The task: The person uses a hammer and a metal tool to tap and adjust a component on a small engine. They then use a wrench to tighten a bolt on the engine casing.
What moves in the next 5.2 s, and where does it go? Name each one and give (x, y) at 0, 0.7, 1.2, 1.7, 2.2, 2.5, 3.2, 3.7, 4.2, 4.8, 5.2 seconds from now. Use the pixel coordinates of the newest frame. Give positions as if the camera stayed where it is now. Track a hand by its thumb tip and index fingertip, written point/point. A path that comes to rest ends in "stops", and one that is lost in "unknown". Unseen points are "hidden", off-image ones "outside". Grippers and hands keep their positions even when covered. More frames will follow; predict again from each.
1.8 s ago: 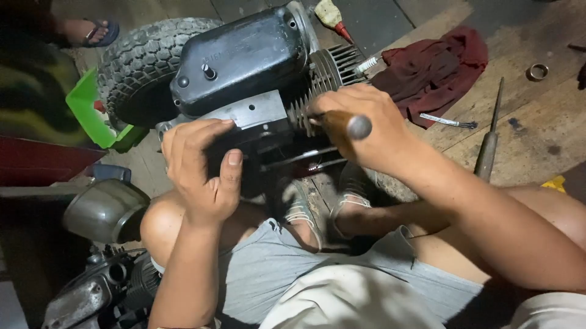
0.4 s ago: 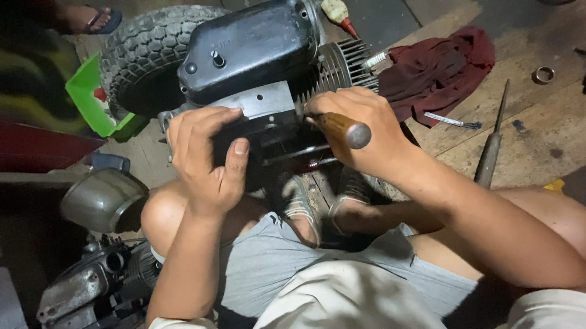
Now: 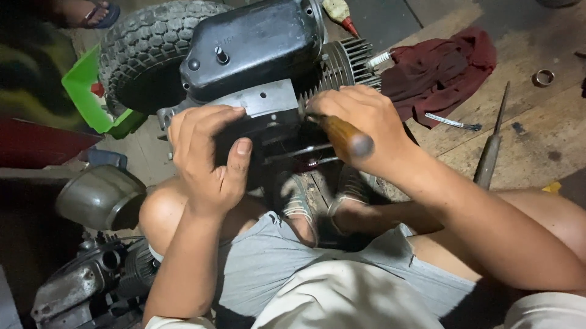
amber-handled screwdriver: (331, 127) (335, 115) (331, 109) (356, 135) (333, 190) (335, 190) (329, 205) (331, 212) (334, 212) (333, 198) (334, 209)
right hand: (322, 118)/(314, 113) (323, 112)/(316, 112) (321, 114)/(317, 113) (330, 123)/(323, 124) (315, 163)/(305, 150) (315, 160)/(304, 149) (300, 165)/(310, 162) (296, 173)/(310, 172) (302, 165)/(306, 160) (305, 156)/(306, 151) (303, 166)/(306, 164)

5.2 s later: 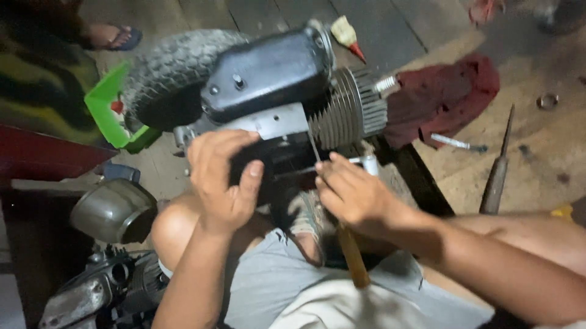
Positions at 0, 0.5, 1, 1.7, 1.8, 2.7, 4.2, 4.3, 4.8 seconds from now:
amber-handled screwdriver: (342, 228) (349, 219) (342, 205) (349, 194) (346, 186) (433, 119) (388, 20) (376, 10) outside
right hand: (312, 186)/(315, 184) (316, 179)/(319, 175) (312, 168)/(316, 165) (317, 159)/(320, 151) (315, 149)/(320, 144) (375, 99)/(377, 94) (345, 58)/(353, 28) (334, 55)/(343, 22) (325, 30)/(329, 37)

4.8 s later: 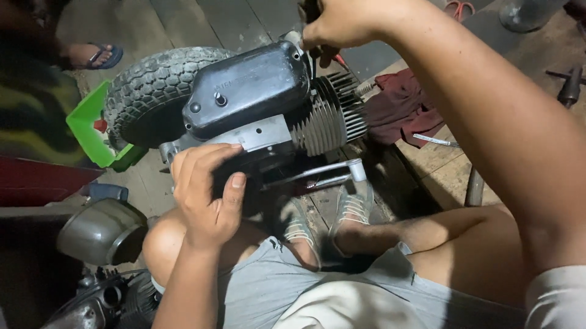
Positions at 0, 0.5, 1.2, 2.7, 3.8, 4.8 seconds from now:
amber-handled screwdriver: (311, 11) (316, 16) (336, 8) hidden (334, 19) (331, 96)
right hand: (302, 43)/(306, 49) (304, 55)/(312, 52) (317, 61)/(337, 53) (313, 49)/(319, 57) (321, 65)/(323, 58) (332, 122)/(346, 128)

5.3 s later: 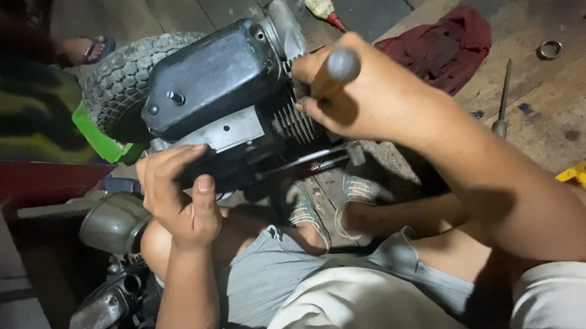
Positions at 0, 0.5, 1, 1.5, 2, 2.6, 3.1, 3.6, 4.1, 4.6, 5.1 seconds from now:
amber-handled screwdriver: (322, 87) (325, 103) (312, 124) (315, 180) (338, 122) (313, 152) (332, 120) (314, 135) (333, 177) (334, 174) (344, 175)
right hand: (307, 106)/(319, 111) (308, 120)/(327, 129) (293, 126)/(308, 130) (285, 168)/(292, 173) (303, 137)/(312, 120) (281, 134)/(289, 145) (298, 125)/(319, 117) (297, 127)/(305, 128) (319, 164)/(307, 152) (304, 157)/(305, 140) (316, 162)/(320, 157)

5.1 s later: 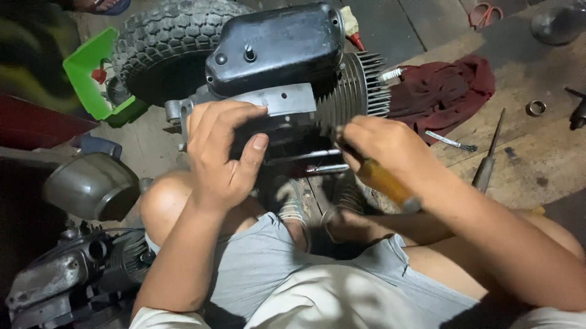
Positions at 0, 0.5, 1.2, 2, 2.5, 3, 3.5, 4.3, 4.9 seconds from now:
amber-handled screwdriver: (368, 168) (409, 170) (376, 179) (372, 174) (355, 181) (354, 183) (359, 161) (367, 148) (359, 154)
right hand: (344, 151)/(349, 147) (371, 133)/(374, 134) (356, 155)/(361, 154) (338, 141)/(341, 142) (335, 155)/(338, 149) (334, 152)/(337, 147) (333, 131)/(329, 124) (330, 123)/(324, 117) (325, 126)/(325, 118)

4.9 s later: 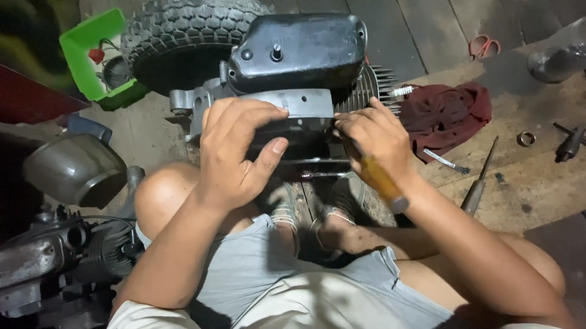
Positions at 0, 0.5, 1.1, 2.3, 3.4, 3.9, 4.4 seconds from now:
amber-handled screwdriver: (368, 165) (390, 140) (469, 102) (388, 148) (377, 155) (380, 152) (408, 160)
right hand: (338, 134)/(338, 126) (344, 128)/(344, 122) (378, 104)/(377, 99) (350, 130)/(352, 125) (350, 129)/(347, 126) (344, 134)/(347, 131) (349, 129)/(349, 125)

